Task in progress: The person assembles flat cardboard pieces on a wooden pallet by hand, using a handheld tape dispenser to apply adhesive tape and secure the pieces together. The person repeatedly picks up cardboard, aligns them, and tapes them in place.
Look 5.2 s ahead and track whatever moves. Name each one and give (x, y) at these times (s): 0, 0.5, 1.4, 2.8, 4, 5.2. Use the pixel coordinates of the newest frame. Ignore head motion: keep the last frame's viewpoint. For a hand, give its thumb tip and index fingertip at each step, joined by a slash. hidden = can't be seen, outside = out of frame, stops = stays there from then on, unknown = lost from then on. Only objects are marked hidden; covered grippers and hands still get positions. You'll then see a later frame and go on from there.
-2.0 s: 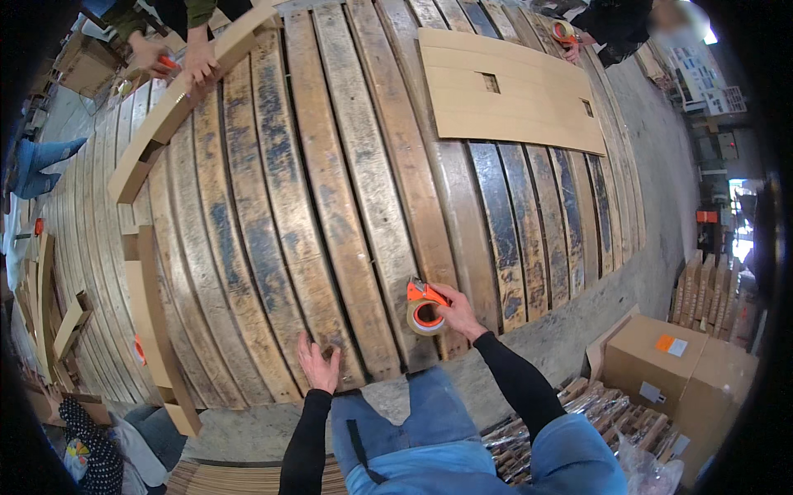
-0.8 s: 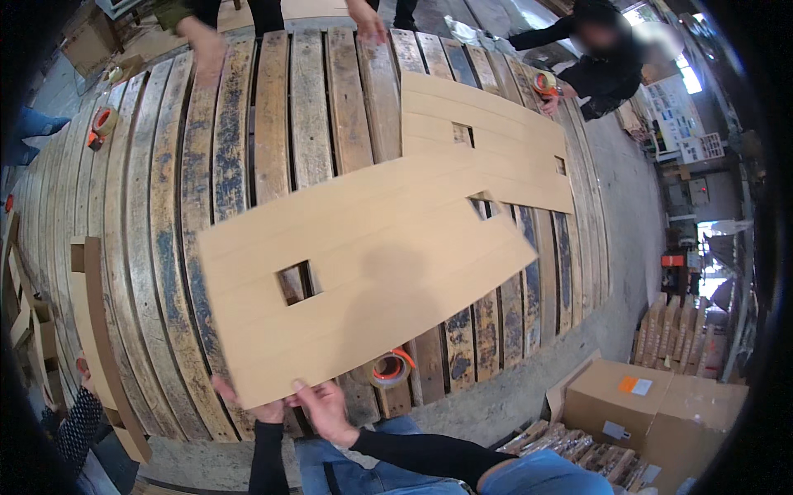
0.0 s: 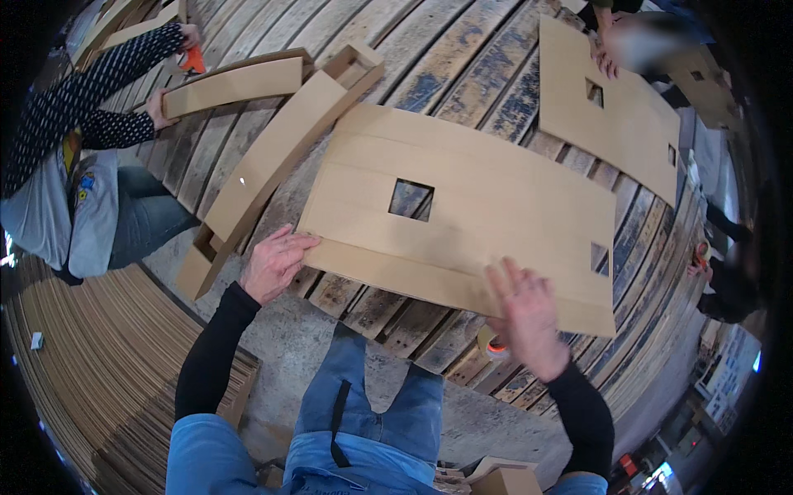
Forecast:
orange tape dispenser: (494, 343) (494, 343) (494, 343) (520, 359) (590, 340) (580, 355)
creased cardboard piece with cutouts: (477, 217) (473, 229) (523, 234) (571, 268) (565, 293) (564, 310)
left hand: (306, 262)/(305, 257) (368, 258)/(364, 244) (489, 254)/(486, 254) (534, 285)/(540, 264) (548, 306)/(555, 294) (557, 320)/(559, 302)
right hand: (489, 327)/(491, 280) (534, 290)/(545, 293) (558, 252)/(562, 232) (517, 358)/(526, 339) (572, 343)/(580, 328) (557, 354)/(563, 340)

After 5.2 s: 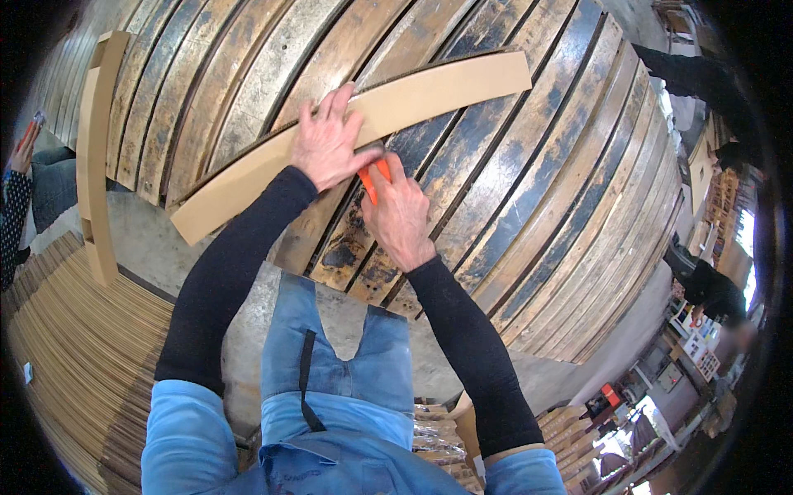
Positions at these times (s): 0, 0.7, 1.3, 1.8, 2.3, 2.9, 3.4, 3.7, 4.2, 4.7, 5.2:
orange tape dispenser: (374, 176) (461, 288) (493, 295) (486, 293) (481, 311) (530, 324) (552, 329) stops
creased cardboard piece with cutouts: (353, 121) (200, 40) (204, 32) stops
creased cardboard piece with cutouts: hidden hidden hidden hidden (559, 215) (546, 220) (523, 219) (488, 241) (491, 203) (498, 192) (493, 195)
left hand: (364, 146)/(349, 115) (187, 83)/(166, 67) (387, 223)/(371, 224) (383, 222)/(367, 220) (374, 221)/(357, 216) (448, 262)/(431, 248) (406, 231)/(381, 217) (492, 307)/(489, 308) (514, 261)/(528, 249) (519, 245)/(512, 246) (495, 252)/(493, 252)
right hand: (372, 196)/(374, 172) (465, 290)/(472, 269) (495, 304)/(507, 286) (484, 300)/(500, 287) (487, 318)/(495, 298) (530, 331)/(545, 327) (546, 289)/(551, 268) (563, 293)/(554, 285) (561, 282)/(552, 276) (554, 213)/(572, 175) (566, 218)/(568, 199)

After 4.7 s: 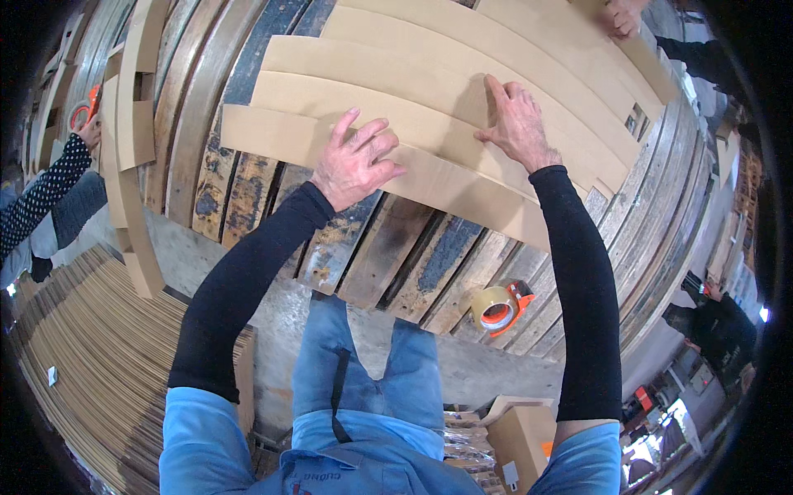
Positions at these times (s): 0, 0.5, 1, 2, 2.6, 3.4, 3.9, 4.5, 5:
orange tape dispenser: (501, 307) (501, 307) (501, 307) (501, 307) (501, 307) (472, 303) (597, 254) (559, 279) (534, 269)
creased cardboard piece with cutouts: (428, 136) (420, 141) (435, 155) (477, 174) (490, 186) (568, 232) (546, 237) (555, 246) (576, 275)
left hand: (398, 170)/(378, 168) (380, 189)/(367, 186) (419, 205)/(416, 201) (458, 197)/(459, 187) (460, 210)/(467, 190) (505, 243)/(503, 227) (505, 241)/(501, 224) (503, 252)/(500, 229) (498, 264)/(500, 219)
right hand: (481, 136)/(492, 79) (493, 136)/(491, 111) (534, 216)/(530, 189) (523, 193)/(519, 161) (517, 219)/(511, 191) (471, 312)/(486, 311) (585, 269)/(601, 247) (549, 299)/(556, 283) (535, 297)/(540, 277)

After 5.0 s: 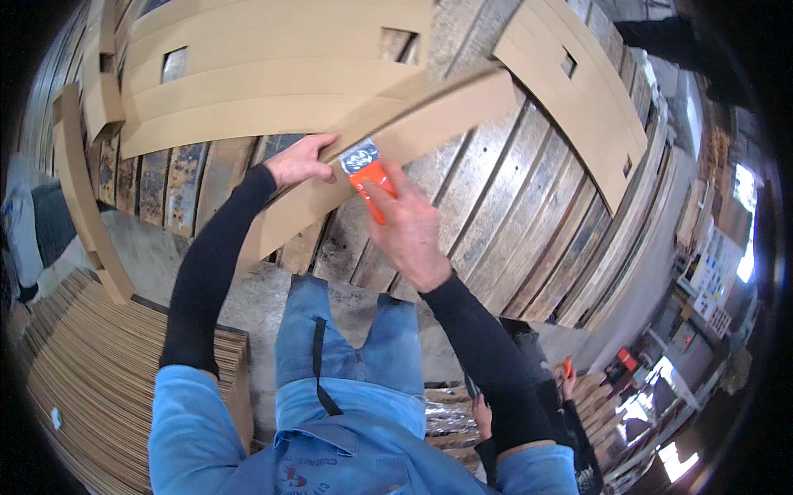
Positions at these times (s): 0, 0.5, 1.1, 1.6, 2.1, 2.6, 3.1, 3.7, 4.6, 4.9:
orange tape dispenser: (369, 177) (373, 183) (385, 205) (398, 209) (492, 264) (500, 285) (500, 287) (514, 289) (538, 293) (538, 293)
creased cardboard piece with cutouts: (359, 146) (405, 161) (416, 164) (527, 178) (427, 37) (669, 184) (669, 184) hidden hidden hidden
creased cardboard piece with cutouts: (582, 97) (582, 97) (582, 97) (582, 97) (582, 97) (594, 116) (615, 136) (526, 232) (438, 209) (439, 217)
left hand: (332, 181)/(343, 140) (340, 176)/(327, 138) (347, 204)/(338, 180) (356, 170)/(333, 149) (254, 93)/(238, 63) (528, 106)/(548, 95) (570, 108)/(578, 107) (432, 307)/(435, 296) (430, 244)/(426, 241) (440, 284)/(446, 279)
right hand: (373, 209)/(366, 181) (377, 215)/(369, 185) (388, 241)/(383, 213) (363, 219)/(368, 215) (496, 275)/(504, 251) (504, 297)/(512, 274) (508, 297)/(513, 275) (539, 294)/(541, 272) (493, 191)/(495, 183) (490, 232)/(482, 221)

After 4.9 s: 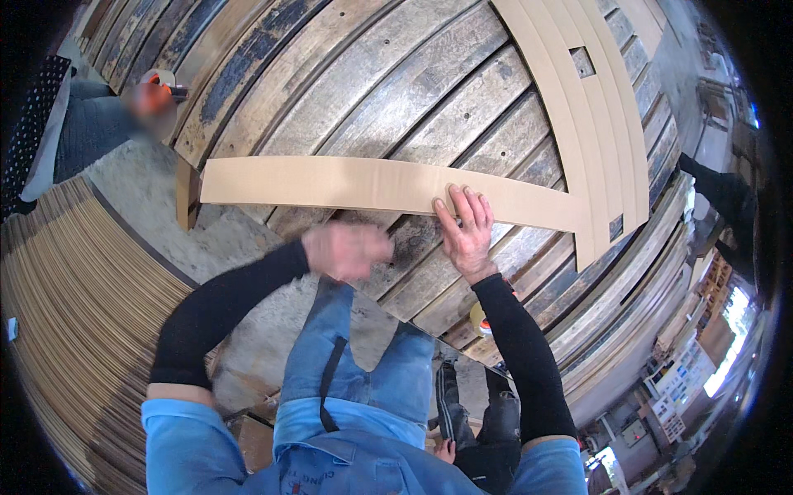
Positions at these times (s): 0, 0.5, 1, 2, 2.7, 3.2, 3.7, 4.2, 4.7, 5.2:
orange tape dispenser: (482, 319) (482, 319) (489, 300) (461, 234) (511, 272) (483, 197) (492, 293) (496, 270) (501, 281) (531, 394)
creased cardboard piece with cutouts: (390, 186) (422, 210) (408, 226) (381, 202) (576, 271) (545, 194) (591, 297) (610, 298) (604, 269) (572, 138)
left hand: (366, 262)/(374, 257) (395, 220)/(404, 209) (387, 225)/(388, 197) (429, 221)/(432, 196) (453, 230)/(476, 179) (404, 179)/(402, 144) (450, 242)/(444, 202) (460, 220)/(463, 204) (468, 209)/(463, 168) (421, 123)/(423, 68)
right hand: (446, 221)/(437, 200) (442, 230)/(441, 182) (493, 315)/(516, 304) (475, 216)/(472, 193) (497, 299)/(510, 279) (445, 210)/(447, 195) (488, 327)/(497, 310) (486, 308)/(499, 285) (481, 282)/(491, 261) (542, 407)/(541, 390)

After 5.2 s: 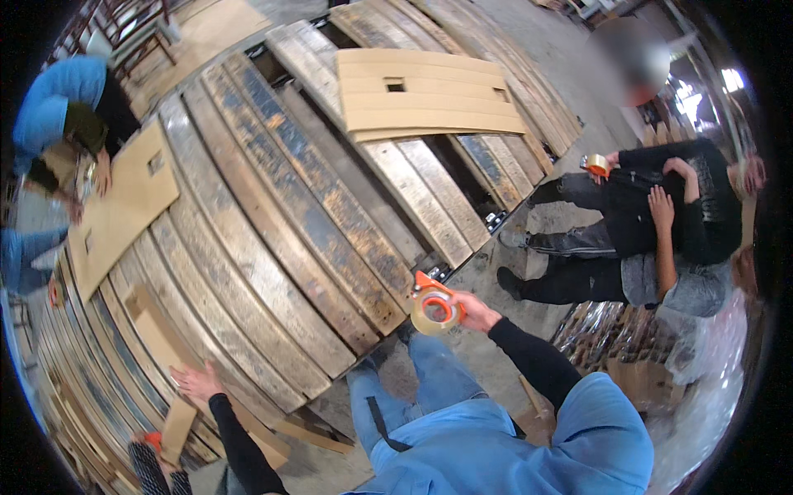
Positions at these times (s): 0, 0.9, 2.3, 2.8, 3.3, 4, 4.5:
orange tape dispenser: (435, 306) (472, 253) (480, 234) (487, 221) (500, 226) (479, 212) (456, 198)
creased cardboard piece with cutouts: (174, 353) hidden (175, 275) stops
creased cardboard piece with cutouts: (434, 92) (436, 92) (479, 85) (472, 81) (491, 75) (430, 131) (317, 245)
left hand: (205, 364)/(178, 364) (329, 131)/(308, 130) (348, 123)/(318, 119) (424, 132)/(413, 101) (415, 109)/(416, 96) (310, 299)/(288, 295) (308, 343)/(311, 339)
right hand: (445, 302)/(430, 296) (476, 245)/(463, 233) (481, 227)/(475, 223) (491, 217)/(486, 213) (503, 223)/(498, 217) (452, 239)/(452, 219) (411, 253)/(397, 235)

